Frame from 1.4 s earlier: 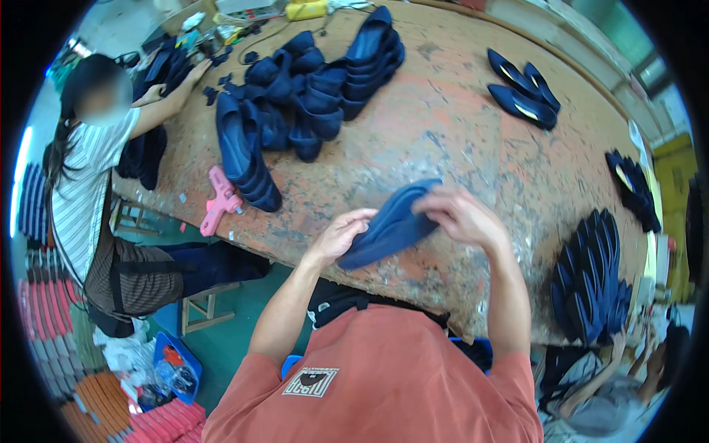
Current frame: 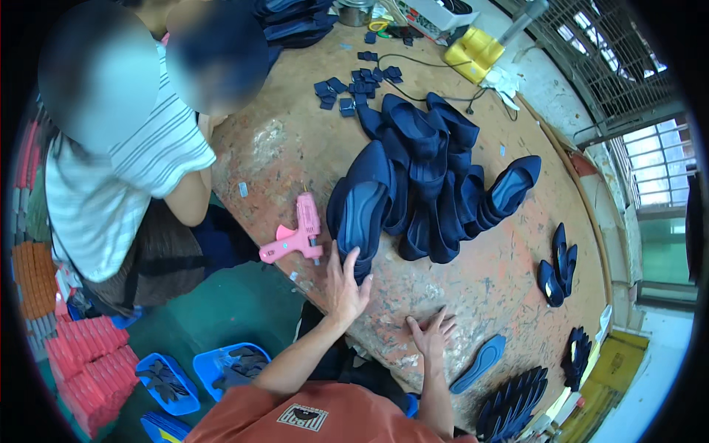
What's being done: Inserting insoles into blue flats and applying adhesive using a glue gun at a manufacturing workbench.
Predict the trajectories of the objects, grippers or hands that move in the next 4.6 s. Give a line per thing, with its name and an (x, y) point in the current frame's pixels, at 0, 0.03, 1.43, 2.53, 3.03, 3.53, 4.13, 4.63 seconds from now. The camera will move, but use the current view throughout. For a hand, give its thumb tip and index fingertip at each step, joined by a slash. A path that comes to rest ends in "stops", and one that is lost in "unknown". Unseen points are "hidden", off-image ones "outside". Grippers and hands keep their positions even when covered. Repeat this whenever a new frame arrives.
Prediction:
pink glue gun: (301, 235) (301, 235) (301, 235) (340, 281) (395, 287) (379, 265) (384, 277) (345, 247)
navy pointed flat shoe: (363, 202) (363, 202) (349, 174) (261, 130) (289, 193) (236, 141) stops
navy pointed flat shoe: hidden hidden hidden hidden (308, 190) (305, 184) (292, 206) (298, 205)
navy pointed flat shoe: hidden hidden (380, 190) (288, 141) (313, 210) stops
left hand: (368, 276)/(351, 247) (368, 278)/(355, 249) (366, 242)/(354, 238) (269, 199)/(257, 197) (276, 208)/(278, 216) (307, 215)/(297, 212) (293, 248)/(290, 239) (288, 218)/(281, 204)
right hand: (416, 323)/(451, 309) (408, 322)/(447, 308) (380, 263)/(383, 254) (324, 310)/(341, 299) (359, 316)/(370, 291) (348, 292)/(362, 274) (357, 298)/(368, 285) (328, 270)/(337, 261)

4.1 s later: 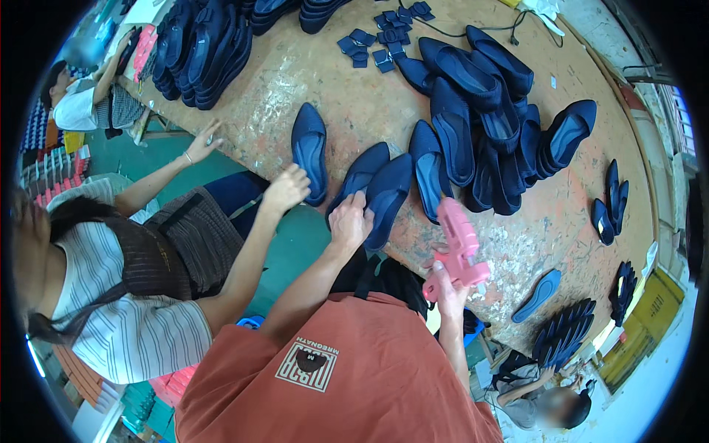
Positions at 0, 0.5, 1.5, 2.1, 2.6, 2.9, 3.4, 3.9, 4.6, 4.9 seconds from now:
pink glue gun: (461, 250) (422, 224) (372, 192) (364, 193) (400, 203) (406, 208) (403, 206) (382, 178) (375, 179) (395, 188)
navy pointed flat shoe: (309, 151) (309, 151) (309, 151) (309, 151) (309, 151) (286, 122) (363, 174) (365, 175) stops
navy pointed flat shoe: (359, 177) (363, 176) (349, 171) (347, 170) (315, 138) (314, 120) stops
left hand: (367, 212)/(362, 205) (357, 186)/(346, 175) (354, 196)/(338, 187) (354, 193)/(337, 186) (317, 149)/(311, 150) (265, 135)/(251, 121) (338, 192)/(336, 181) (351, 196)/(340, 187) stops
right hand: (436, 262)/(444, 246) (408, 240)/(414, 228) (369, 217)/(381, 218) (366, 221)/(377, 224) (389, 232)/(396, 224) (394, 239)/(401, 226) (392, 234)/(392, 229) (377, 202)/(385, 205) (373, 207)/(383, 213) (384, 215)/(395, 218)

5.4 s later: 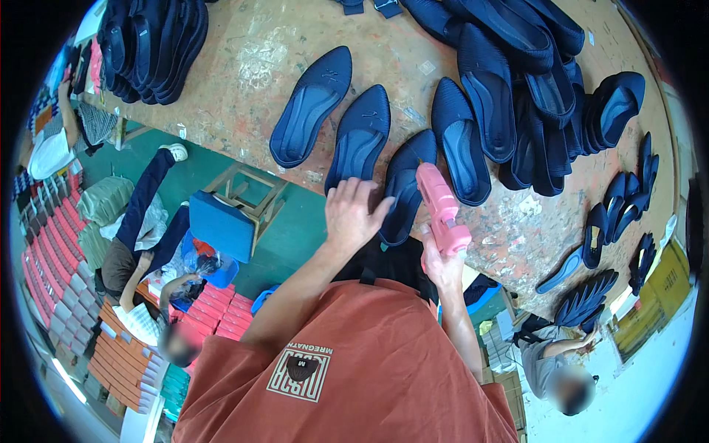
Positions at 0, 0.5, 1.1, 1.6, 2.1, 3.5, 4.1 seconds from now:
pink glue gun: (442, 210) (443, 209) (449, 217) (516, 277) (506, 262) (457, 198) (471, 206)
navy pointed flat shoe: (359, 137) (359, 137) (357, 131) (317, 123) stops
navy pointed flat shoe: (405, 186) (404, 186) (393, 176) (346, 139) stops
navy pointed flat shoe: (460, 141) (460, 141) (460, 141) (450, 122) (419, 180) (420, 168) (412, 165)
navy pointed flat shoe: (486, 94) (486, 94) (486, 94) (487, 95) (481, 193) (483, 175) (483, 175)
left hand: (387, 199)/(374, 188) (388, 196)/(378, 190) (372, 178)/(364, 179) (489, 144)/(459, 141) (440, 217)/(430, 194) (407, 195)/(390, 175) (386, 176)/(378, 168)
right hand: (421, 228)/(427, 225) (425, 227)/(433, 223) (431, 233)/(439, 234) (489, 290)/(497, 275) (487, 277)/(489, 270) (444, 213)/(449, 218) (454, 225)/(461, 225)

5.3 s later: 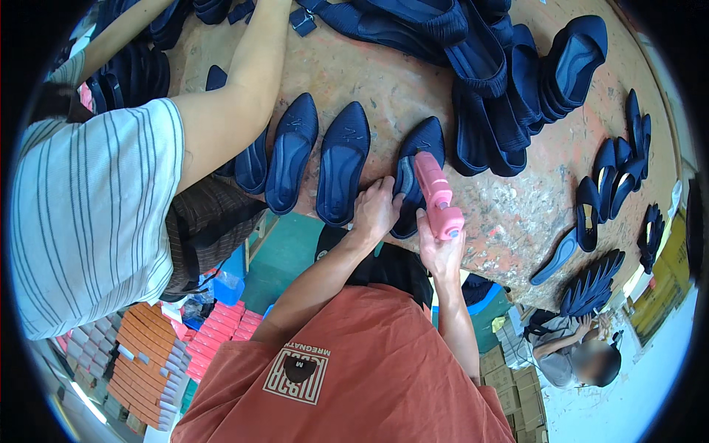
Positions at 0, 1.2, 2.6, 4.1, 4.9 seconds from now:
pink glue gun: (438, 197) (518, 290) (457, 235) (522, 285) (469, 254)
navy pointed flat shoe: (415, 172) (406, 186) stops
navy pointed flat shoe: hidden (439, 213) (430, 215) (352, 159) (352, 159)
navy pointed flat shoe: hidden hidden hidden (462, 218) (429, 218)
left hand: (399, 195)/(390, 187) (410, 214)/(414, 202) (411, 227)/(404, 218) (439, 229)/(431, 218) (404, 240)/(396, 233)
right hand: (422, 213)/(431, 215) (494, 302)/(500, 283) (446, 249)/(449, 251) (500, 293)/(504, 278) (456, 268)/(459, 261)

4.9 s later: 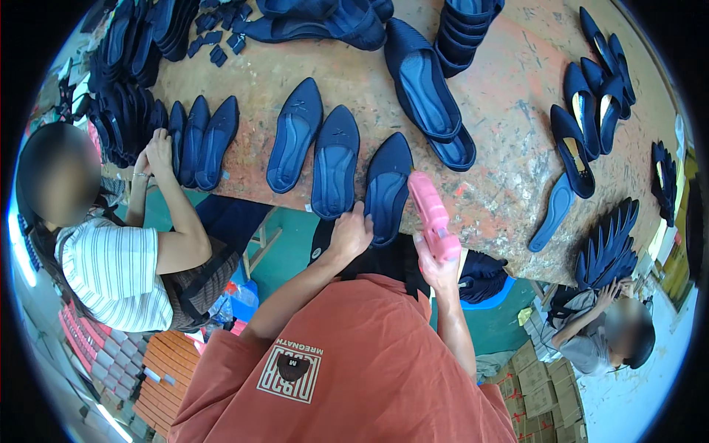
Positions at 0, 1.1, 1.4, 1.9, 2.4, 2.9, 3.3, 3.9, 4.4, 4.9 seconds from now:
pink glue gun: (433, 217) (414, 204) (437, 209) (476, 225) (465, 219) (425, 187) (426, 186) (427, 194) (499, 230) (465, 219)
navy pointed flat shoe: (387, 188) (391, 187) (391, 187) (333, 150) stops
navy pointed flat shoe: (423, 83) (423, 83) (423, 83) (423, 83) (381, 181) (393, 175) (394, 175) (392, 174) (375, 160) (375, 160)
navy pointed flat shoe: (452, 147) (452, 147) (452, 147) (452, 147) (452, 147) (452, 147) (452, 147) (452, 147) (452, 147) (425, 176)
left hand: (369, 217)/(360, 212) (382, 215)/(368, 209) (377, 196)/(365, 196) (375, 114)/(356, 129) (355, 192)/(354, 183) (383, 199)/(369, 191) (383, 197)/(371, 191) (385, 188)/(369, 184) (396, 162)/(381, 168) (400, 204)/(389, 192)
right hand: (419, 235)/(423, 227) (403, 220)/(414, 224) (423, 227)/(431, 227) (454, 241)/(459, 228) (441, 237)/(445, 229) (409, 206)/(419, 205) (410, 206)/(419, 204) (412, 211)/(423, 218) (473, 240)/(479, 227) (445, 237)/(450, 230)

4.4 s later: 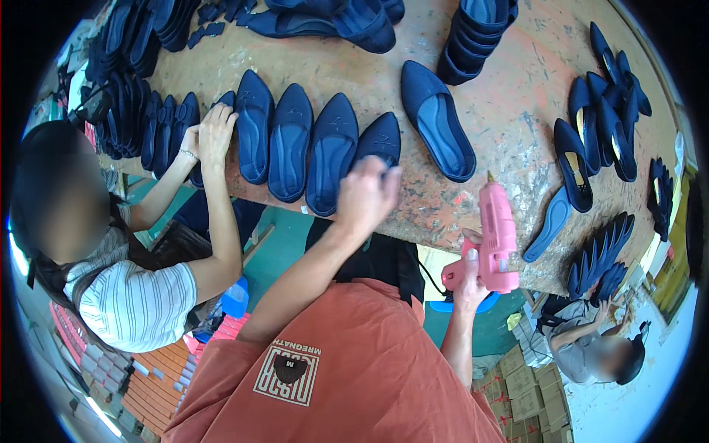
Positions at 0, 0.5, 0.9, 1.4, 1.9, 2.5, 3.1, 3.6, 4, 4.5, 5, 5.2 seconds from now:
pink glue gun: (495, 239) (461, 226) (448, 202) (452, 203) (453, 204) (498, 225) (516, 259) (476, 224) (474, 221) (465, 224) (503, 242) (514, 243)
navy pointed flat shoe: (438, 121) (422, 183) (420, 173) (422, 173) (422, 174) (411, 170) (467, 206) stops
navy pointed flat shoe: hidden hidden hidden hidden hidden outside (472, 116) (450, 198) (446, 195) (446, 194) (450, 208) (450, 208)
left hand: (393, 167)/(378, 172) (395, 209)/(384, 196) (422, 234)/(422, 202) (420, 236)/(423, 203) (419, 239)/(424, 204) (410, 229)/(411, 196) (432, 155)/(436, 153) (427, 246)/(433, 211) (423, 257)/(436, 238) (425, 251)/(433, 237) (400, 144)/(383, 110) (316, 72)/(301, 61)
right hand: (469, 249)/(475, 236) (440, 244)/(445, 237) (433, 216)/(439, 220) (438, 221)/(445, 216) (440, 224)/(449, 221) (475, 245)/(475, 227) (496, 269)/(498, 248) (461, 235)/(463, 238) (457, 234)/(460, 239) (450, 238)/(456, 241) (483, 249)/(488, 250) (494, 250)/(500, 239)

